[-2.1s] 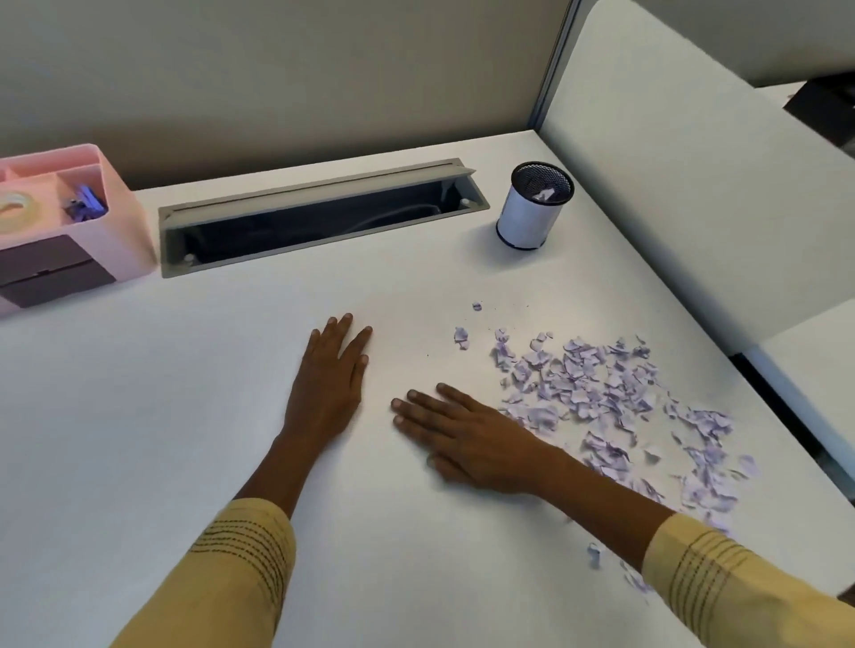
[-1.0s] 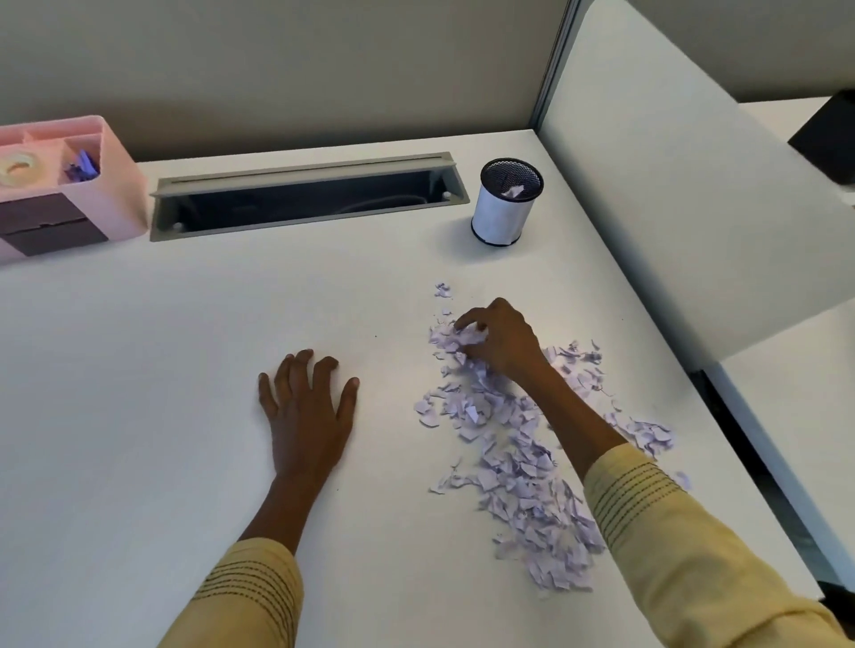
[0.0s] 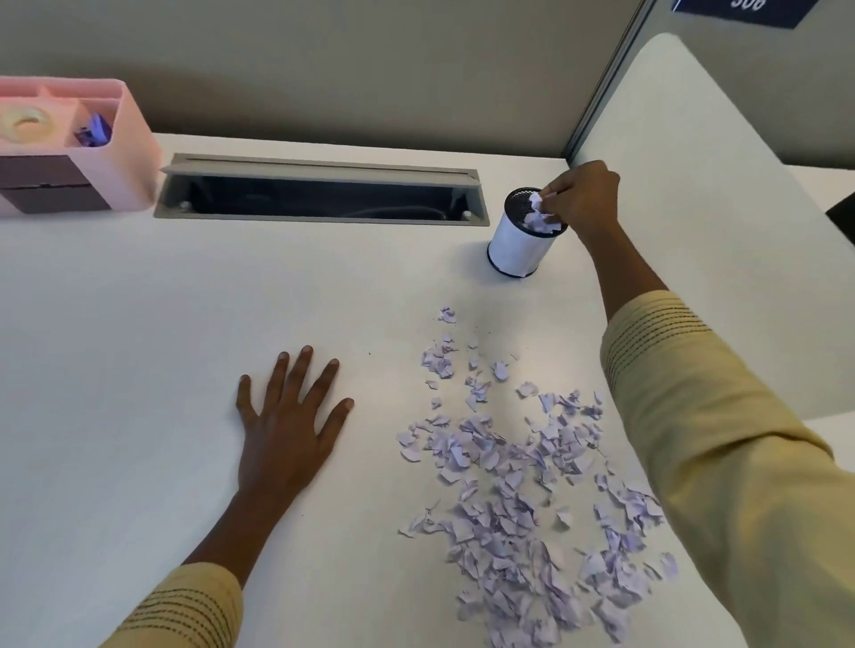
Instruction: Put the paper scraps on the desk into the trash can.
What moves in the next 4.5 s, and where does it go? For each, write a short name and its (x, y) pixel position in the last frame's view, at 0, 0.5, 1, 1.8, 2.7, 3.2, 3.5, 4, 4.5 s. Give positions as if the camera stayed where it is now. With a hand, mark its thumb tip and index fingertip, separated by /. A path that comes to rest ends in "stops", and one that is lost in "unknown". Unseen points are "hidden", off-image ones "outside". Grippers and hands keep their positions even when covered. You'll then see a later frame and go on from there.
bunch of paper scraps: (478, 383) (478, 383) (456, 404) (543, 212) hidden hidden hidden hidden hidden
bunch of paper scraps: (438, 358) (438, 358) (438, 358) (438, 358) (435, 365) (496, 275) (535, 206) hidden hidden
right hand: (535, 204)/(541, 200) (481, 378)/(490, 341) (460, 415)/(458, 399) (537, 215)/(549, 205) (432, 376)/(432, 358) (491, 290)/(490, 278) (534, 207)/(539, 198) (515, 343)/(504, 325) (416, 328)/(424, 298)

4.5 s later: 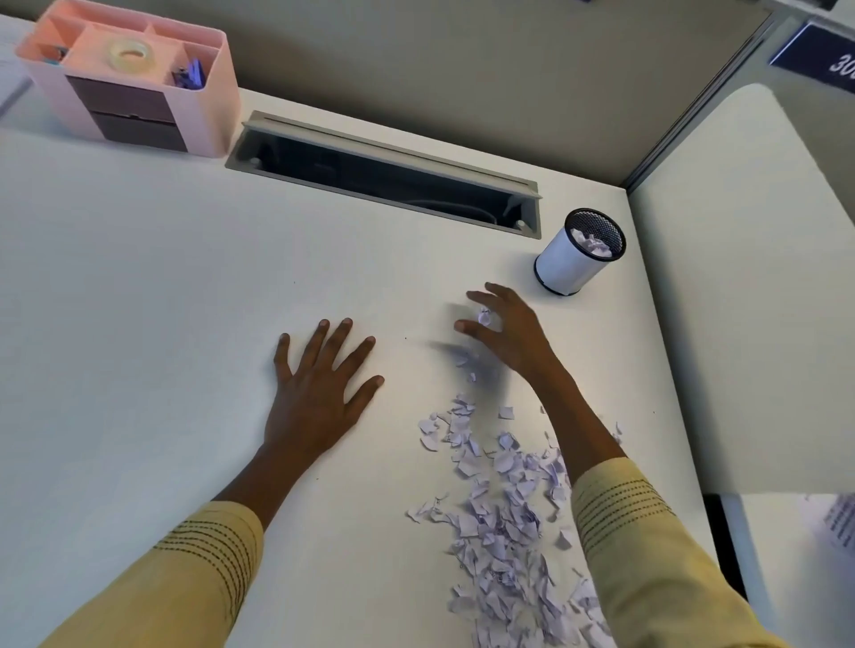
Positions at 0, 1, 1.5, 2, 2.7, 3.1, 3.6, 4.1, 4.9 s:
bunch of paper scraps: (461, 412) (521, 367) (608, 228) hidden hidden hidden hidden hidden hidden
bunch of paper scraps: hidden hidden (588, 439) (588, 439) (562, 385) (616, 231) hidden hidden hidden
bunch of paper scraps: hidden hidden (502, 453) (502, 453) (502, 453) (502, 453) (502, 453) (509, 436) (613, 232)
right hand: (457, 323)/(468, 296) (528, 369)/(518, 357) (609, 230)/(607, 218) (580, 425)/(585, 407) (565, 380)/(563, 377) (613, 240)/(615, 230) (615, 293)/(615, 285) (484, 447)/(509, 412) (609, 229)/(619, 219)

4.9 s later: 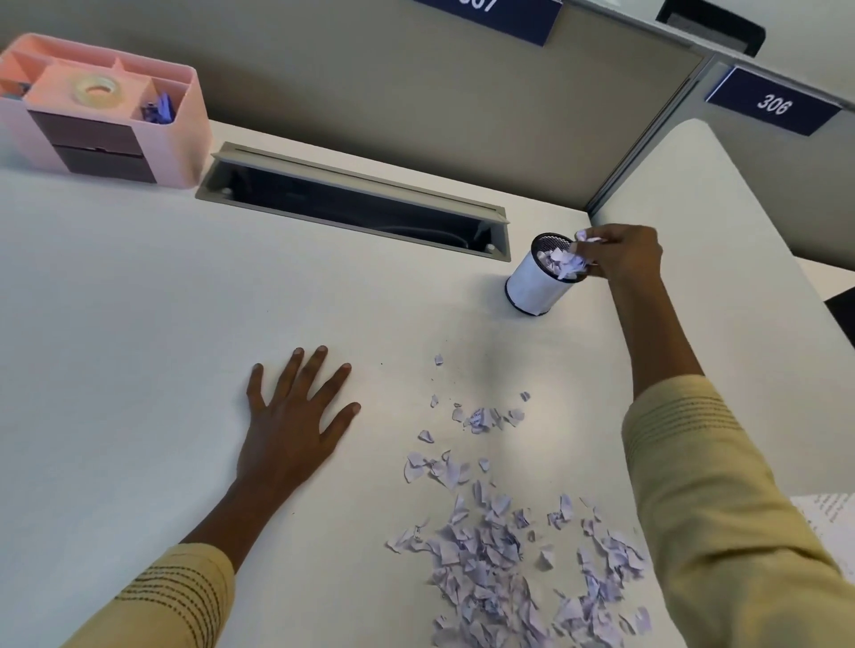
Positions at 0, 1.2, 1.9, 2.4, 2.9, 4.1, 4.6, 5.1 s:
bunch of paper scraps: (485, 420) (487, 422) (464, 419) (568, 246) hidden hidden hidden hidden
bunch of paper scraps: hidden hidden (490, 532) (490, 532) (490, 532) (568, 292) (562, 255) hidden
right hand: (572, 253)/(580, 243) (458, 446)/(475, 404) (470, 432)/(466, 420) (560, 250)/(566, 244) (513, 441)/(524, 412) (555, 303)/(567, 302) (584, 239)/(580, 237) (575, 279)/(576, 274)

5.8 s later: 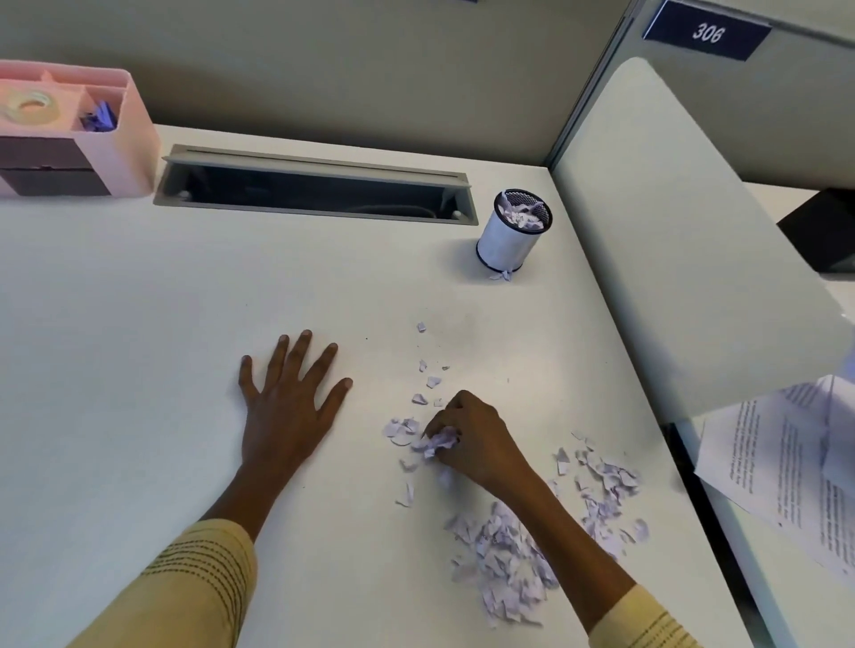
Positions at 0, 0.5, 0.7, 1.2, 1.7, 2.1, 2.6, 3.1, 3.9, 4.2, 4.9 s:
bunch of paper scraps: (438, 441) (505, 271) (527, 210) (520, 210) hidden hidden hidden hidden hidden hidden hidden
bunch of paper scraps: hidden (402, 429) (402, 429) (402, 429) (402, 429) (402, 429) (402, 429) (402, 429) (402, 429) (402, 429) (487, 324)
right hand: (428, 451)/(429, 434) (499, 287)/(498, 276) (525, 227)/(531, 215) (515, 256)/(524, 243) (436, 449)/(438, 395) (384, 494)/(363, 441) (424, 344)/(421, 311) (464, 311)/(471, 297) (505, 279)/(505, 284) (549, 256)/(550, 224) (507, 340)/(485, 318)

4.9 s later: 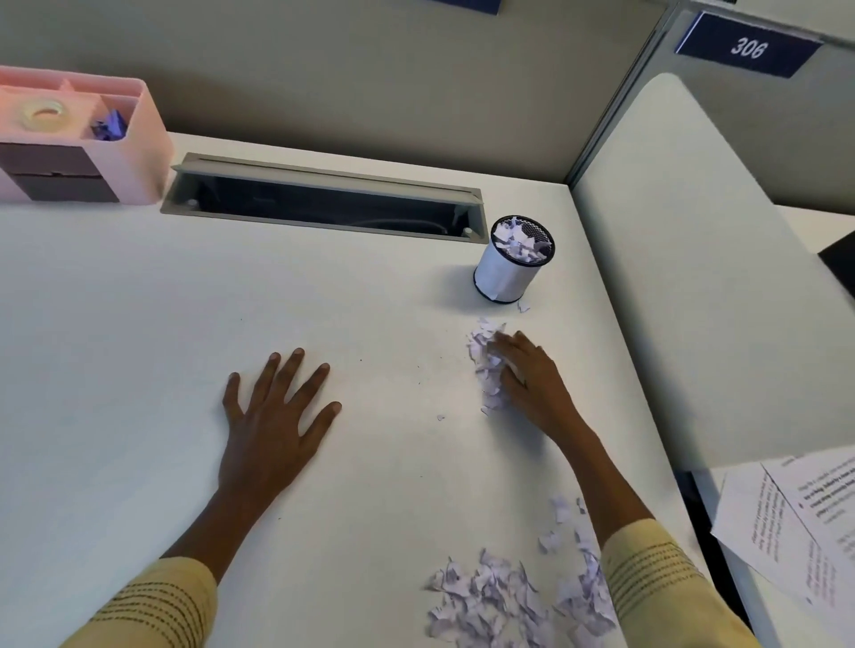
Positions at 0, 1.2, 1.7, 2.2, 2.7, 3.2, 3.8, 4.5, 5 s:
bunch of paper scraps: hidden hidden (465, 385) (480, 395) (509, 382) (531, 232) hidden hidden hidden
right hand: (509, 369)/(488, 344) (438, 381)/(434, 346) (444, 388)/(469, 348) (491, 419)/(476, 386) (512, 389)/(510, 373) (538, 239)/(535, 222) (454, 411)/(520, 371) (489, 458)/(467, 396) (507, 421)/(492, 419)

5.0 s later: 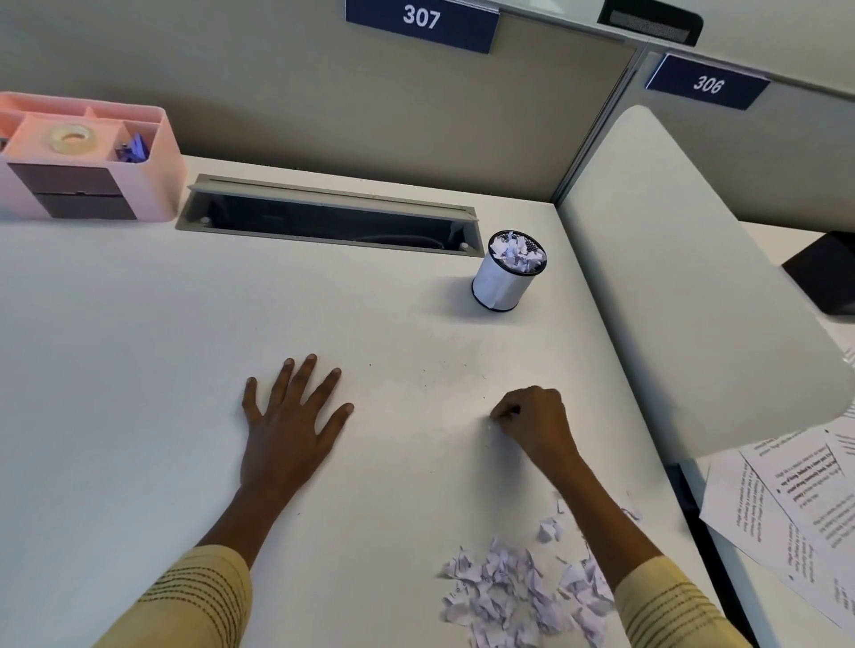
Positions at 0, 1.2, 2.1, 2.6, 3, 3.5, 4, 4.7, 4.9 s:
bunch of paper scraps: hidden (589, 514) (550, 459) (549, 240) hidden hidden hidden hidden hidden
bunch of paper scraps: hidden hidden (592, 578) (592, 578) (592, 578) (585, 565) (532, 470) (540, 249) (529, 246)
right hand: (509, 420)/(494, 418) (508, 432)/(507, 403) (554, 458)/(554, 446) (541, 254)/(546, 248) (552, 272)/(555, 261) (558, 613)/(589, 524) (519, 495)/(520, 477) (540, 252)/(540, 242) (526, 239)/(526, 230)

